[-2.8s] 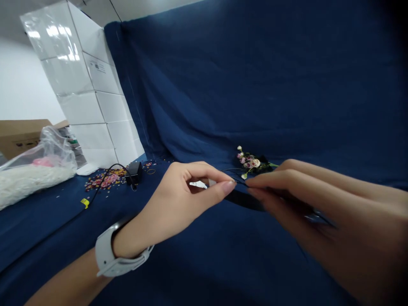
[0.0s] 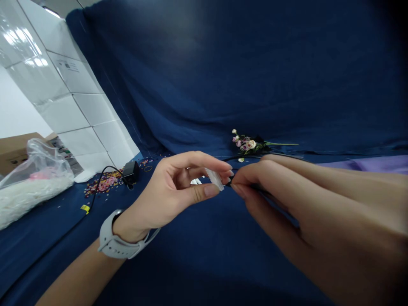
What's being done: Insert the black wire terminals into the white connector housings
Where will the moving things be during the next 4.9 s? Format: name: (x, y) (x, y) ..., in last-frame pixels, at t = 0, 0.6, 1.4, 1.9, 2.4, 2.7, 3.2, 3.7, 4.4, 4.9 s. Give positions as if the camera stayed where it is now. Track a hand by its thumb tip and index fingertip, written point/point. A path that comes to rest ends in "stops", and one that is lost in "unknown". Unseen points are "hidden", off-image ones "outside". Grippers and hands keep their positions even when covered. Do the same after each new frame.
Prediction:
white connector housing: (215, 179) (215, 181) (187, 164) (178, 160) (179, 162) (179, 162) (180, 158) (195, 162) (191, 159) (193, 164)
black wire with metal terminals: (231, 179) (228, 187) (206, 174) (212, 188) (214, 188) (212, 188) (209, 174) hidden hidden hidden
black wire with metal terminals: hidden hidden hidden hidden hidden (233, 177) (269, 115) (256, 129) (219, 168) (219, 174)
left hand: (227, 189)/(235, 167) (229, 194)/(239, 174) (196, 169)/(200, 159) (185, 164)/(192, 154) (187, 167)/(192, 155) (187, 167)/(192, 156) (189, 162)/(193, 150) (206, 165)/(209, 149) (205, 167)/(208, 141) (208, 171)/(212, 142)
right hand: (254, 201)/(244, 191) (251, 195)/(245, 197) (240, 153)/(241, 157) (228, 181)/(231, 180) (230, 173)/(234, 174) (229, 176)/(232, 175) (271, 121)/(268, 116) unknown

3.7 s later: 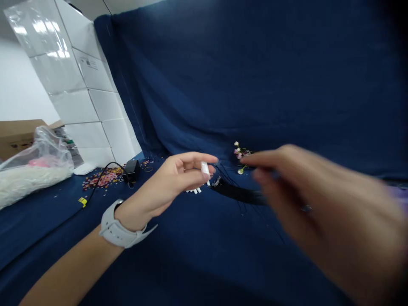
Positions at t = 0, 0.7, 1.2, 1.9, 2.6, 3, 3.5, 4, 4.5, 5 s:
white connector housing: (205, 169) (205, 167) (208, 172) (215, 176) (217, 182) (195, 168) (192, 170) (192, 170) (193, 170) (198, 175)
black wire with metal terminals: (261, 146) (230, 178) (229, 183) (230, 190) (225, 190) hidden hidden hidden hidden hidden
black wire with metal terminals: hidden hidden hidden hidden hidden hidden hidden (238, 187) (246, 166) (242, 177)
left hand: (215, 174)/(219, 159) (219, 176)/(223, 153) (221, 180)/(227, 155) (226, 185)/(234, 161) (228, 191)/(238, 170) (203, 177)/(212, 161) (198, 176)/(207, 164) (198, 175)/(207, 163) (200, 175)/(206, 163) (208, 176)/(213, 171)

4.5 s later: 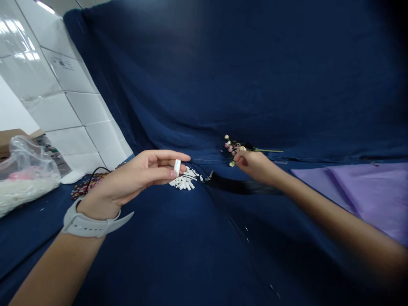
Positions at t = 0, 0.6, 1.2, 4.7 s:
white connector housing: (177, 167) (178, 172) hidden (190, 175)
black wire with metal terminals: (235, 158) (220, 169) hidden hidden
left hand: (184, 171)/(191, 158) (188, 172)/(193, 166) (192, 165)/(193, 171) (203, 183)/(210, 166)
right hand: (230, 162)/(235, 163) (232, 172)/(228, 174) unknown

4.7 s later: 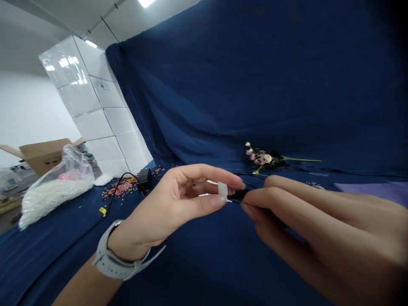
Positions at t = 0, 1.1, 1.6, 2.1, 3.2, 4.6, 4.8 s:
white connector housing: (222, 190) (204, 179) (206, 172) (190, 153) (191, 146) hidden hidden
black wire with metal terminals: hidden hidden (249, 189) (251, 157) (234, 143) (245, 192) (242, 192)
left hand: (237, 200)/(244, 182) (202, 185)/(218, 166) (206, 184)/(213, 188) (195, 159)/(198, 153) (190, 150)/(183, 125) (237, 193)/(237, 197) (240, 190)/(240, 195)

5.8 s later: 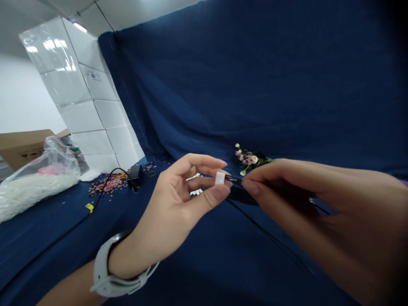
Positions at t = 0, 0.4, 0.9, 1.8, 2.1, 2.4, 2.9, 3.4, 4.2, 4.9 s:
white connector housing: (220, 178) (222, 183) (223, 185) (221, 178) (201, 165) (200, 164) (202, 166) hidden hidden (202, 173)
black wire with metal terminals: (240, 180) (236, 185) (236, 186) (229, 179) hidden hidden hidden hidden hidden hidden
black wire with metal terminals: hidden hidden hidden hidden hidden hidden (242, 178) (255, 147) (250, 155) (243, 178)
left hand: (230, 187)/(227, 167) (235, 187)/(230, 174) (235, 189)/(230, 177) (232, 186)/(226, 157) (212, 169)/(208, 153) (210, 167)/(206, 155) (212, 169)/(207, 157) (216, 171)/(213, 170) (214, 171)/(214, 170) (218, 173)/(222, 163)
right hand: (250, 182)/(245, 187) (255, 195)/(253, 199) (253, 198)/(246, 196) (240, 186)/(238, 185) (239, 170)/(243, 172) (235, 190)/(236, 189) (238, 179)/(240, 179) (255, 149)/(254, 150) (262, 157)/(254, 160) (254, 179)/(254, 184)

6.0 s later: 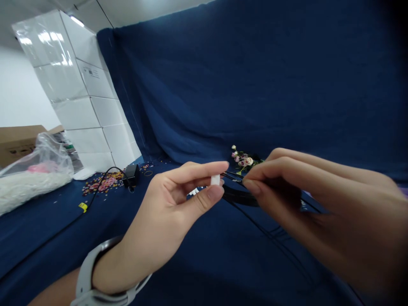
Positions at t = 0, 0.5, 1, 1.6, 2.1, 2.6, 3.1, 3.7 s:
white connector housing: (215, 179) (219, 178) (224, 184) (226, 188) (220, 176) (223, 177) (205, 163) (200, 162)
black wire with metal terminals: (240, 182) (236, 181) (235, 183) (232, 183) (225, 174) (228, 175) hidden hidden
left hand: (230, 185)/(231, 164) (231, 186)/(230, 161) (235, 189)/(232, 174) (233, 195)/(240, 177) (227, 191)/(225, 168) (228, 184)/(230, 166) (213, 167)/(213, 152) (207, 165)/(207, 156)
right hand: (253, 182)/(252, 192) (245, 188)/(245, 196) (259, 190)/(250, 197) (248, 191)/(242, 199) (236, 174)/(229, 182) (237, 176)/(231, 182) (241, 157)/(235, 160) (232, 188)/(234, 188)

